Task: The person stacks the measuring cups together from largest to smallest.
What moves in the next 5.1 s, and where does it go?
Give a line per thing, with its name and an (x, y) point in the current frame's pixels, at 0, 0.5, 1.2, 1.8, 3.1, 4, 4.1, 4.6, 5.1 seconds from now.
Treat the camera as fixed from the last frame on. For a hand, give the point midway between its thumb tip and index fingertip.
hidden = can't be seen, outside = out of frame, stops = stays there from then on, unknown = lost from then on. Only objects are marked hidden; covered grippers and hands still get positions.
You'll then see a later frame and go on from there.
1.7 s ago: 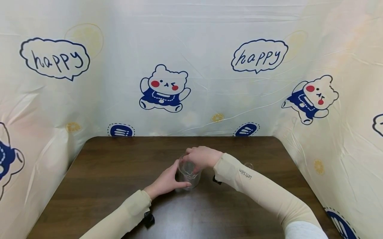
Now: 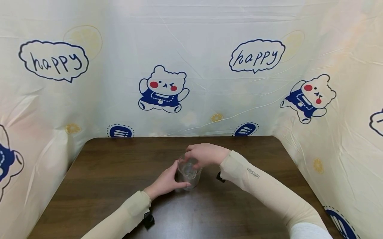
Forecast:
right hand: (184, 166) (190, 164) (208, 162) (224, 163) (242, 165) (241, 168) (241, 168) (245, 170) (244, 170)

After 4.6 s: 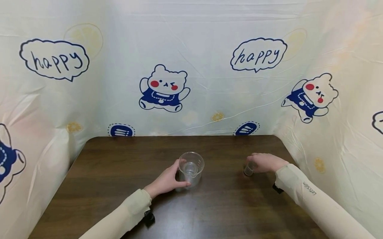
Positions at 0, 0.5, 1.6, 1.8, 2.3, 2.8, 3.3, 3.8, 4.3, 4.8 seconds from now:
small clear measuring cup: (249, 168) (248, 168) (242, 165) (240, 165) (234, 162) (228, 157) (219, 156) (209, 154) (199, 153) (194, 158)
right hand: (246, 169) (245, 170) (238, 166) (235, 165) (229, 162) (224, 158) (215, 156) (203, 155) (194, 157) (189, 160)

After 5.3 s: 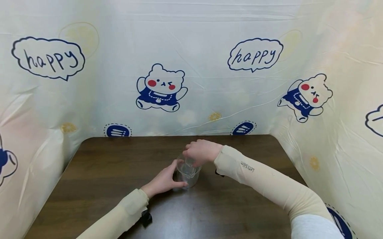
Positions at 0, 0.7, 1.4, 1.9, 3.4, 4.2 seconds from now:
small clear measuring cup: (190, 164) (188, 168) (188, 169) (188, 169) stops
right hand: (184, 163) (182, 166) (181, 167) (180, 167) (187, 161) (205, 155)

